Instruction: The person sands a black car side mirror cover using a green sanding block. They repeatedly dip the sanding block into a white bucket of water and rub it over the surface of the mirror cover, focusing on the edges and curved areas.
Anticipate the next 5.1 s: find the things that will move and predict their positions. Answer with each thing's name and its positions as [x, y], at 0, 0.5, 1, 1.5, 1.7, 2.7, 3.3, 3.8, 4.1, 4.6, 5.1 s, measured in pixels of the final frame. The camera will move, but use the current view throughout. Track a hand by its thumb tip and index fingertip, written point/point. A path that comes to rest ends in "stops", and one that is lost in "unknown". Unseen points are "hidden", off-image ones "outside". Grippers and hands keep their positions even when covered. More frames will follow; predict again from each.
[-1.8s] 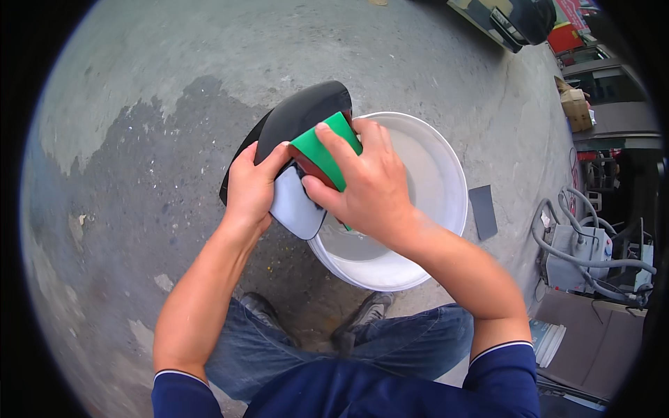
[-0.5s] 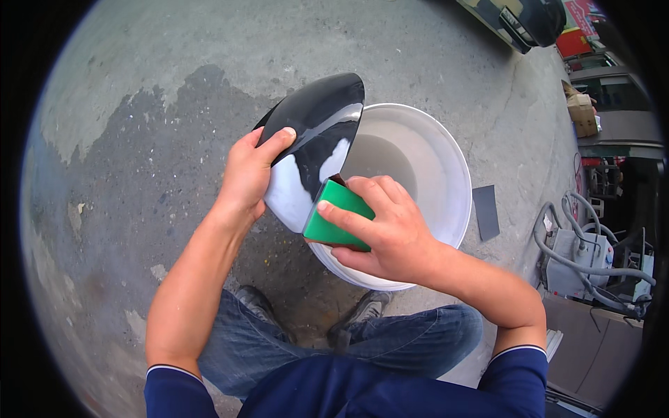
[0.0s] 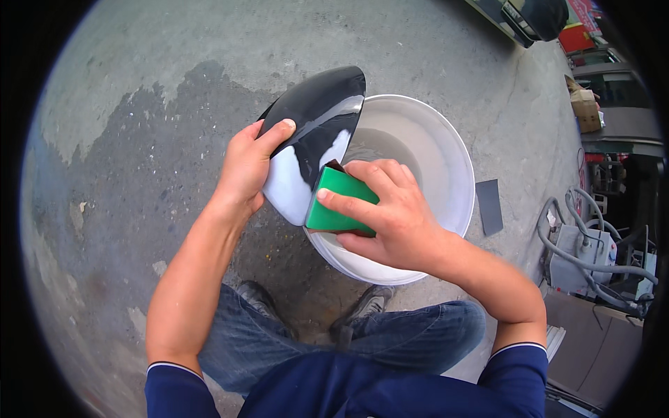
green sanding block with red sandpaper: [343, 202] [347, 196] [341, 196] [344, 188] [350, 171] [351, 147] [330, 186] [391, 139] [366, 184] [379, 168] [351, 155]
left hand: [291, 121]/[298, 123] [293, 122]/[298, 123] [290, 122]/[295, 121] [289, 122]/[292, 122] [287, 121]/[291, 121] [283, 119]/[285, 118] [286, 117]/[290, 116] [292, 120]/[293, 119] [292, 120]/[292, 118] [290, 121]/[292, 120] [293, 122]/[292, 124]
right hand: [344, 227]/[328, 192] [350, 225]/[327, 191] [338, 228]/[324, 188] [338, 216]/[332, 176] [345, 198]/[338, 153] [340, 174]/[337, 126] [324, 218]/[313, 174] [379, 150]/[393, 112] [364, 200]/[364, 170] [392, 200]/[368, 145] [337, 181]/[347, 135]

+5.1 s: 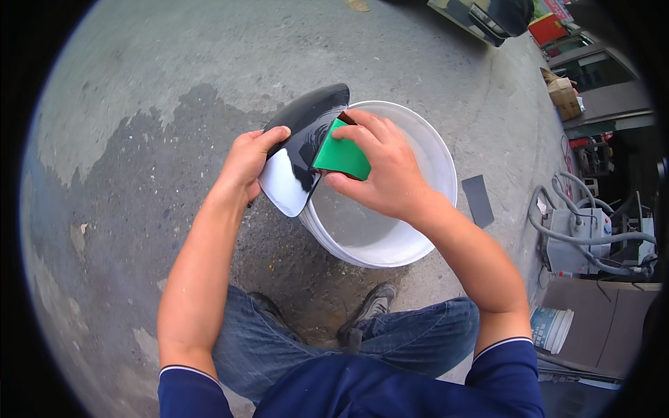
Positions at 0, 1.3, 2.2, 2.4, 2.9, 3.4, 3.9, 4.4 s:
green sanding block with red sandpaper: [343, 152] [328, 191] [348, 126] [331, 168] [331, 172] [332, 178] stops
left hand: [290, 131]/[288, 135] [303, 139]/[274, 125] [304, 135]/[271, 124] [306, 139]/[273, 127] stops
right hand: [333, 175]/[339, 135] [320, 220]/[320, 184] [336, 143]/[345, 107] [326, 183]/[331, 145] [322, 201]/[323, 162] [326, 206]/[326, 167] [328, 199]/[327, 163] [325, 209]/[322, 173]

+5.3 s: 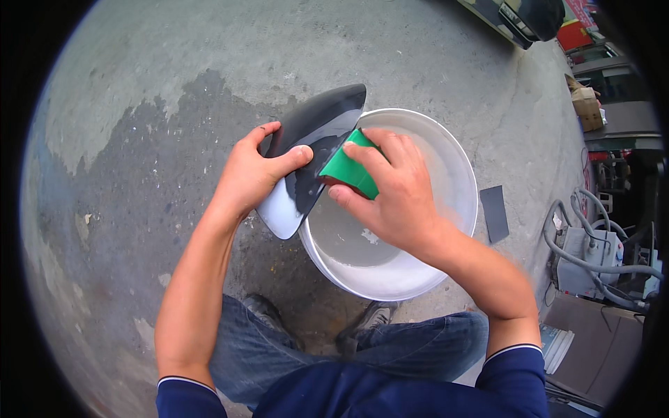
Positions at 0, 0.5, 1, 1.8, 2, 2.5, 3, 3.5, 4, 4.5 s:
green sanding block with red sandpaper: [353, 167] [366, 144] [363, 145] [361, 153] [347, 179] [349, 178] [342, 189] [355, 174] [373, 122] [362, 129]
right hand: [336, 195]/[347, 157] [351, 163]/[365, 127] [351, 167]/[363, 130] [343, 189]/[352, 148] [335, 209]/[339, 165] [339, 200]/[345, 157] [330, 214]/[334, 173] [340, 201]/[346, 159] [357, 141]/[373, 103] [351, 143]/[363, 110]

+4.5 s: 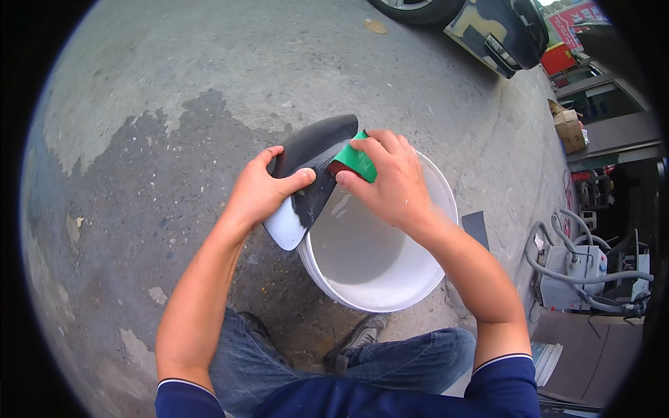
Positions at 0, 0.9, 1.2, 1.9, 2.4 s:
black side mirror cover: [308, 176] [314, 177] [318, 179] [353, 190] [349, 182]
green sanding block with red sandpaper: [355, 160] [368, 207] [392, 201] [429, 280] [421, 279]
left hand: [313, 174]/[280, 153] [318, 174]/[284, 150] [324, 185]/[291, 151] [326, 215]/[303, 165] [316, 221]/[293, 164]
right hand: [346, 172]/[357, 143] [366, 222]/[368, 196] [378, 234]/[387, 178] [479, 258]/[413, 213] [452, 264]/[407, 203]

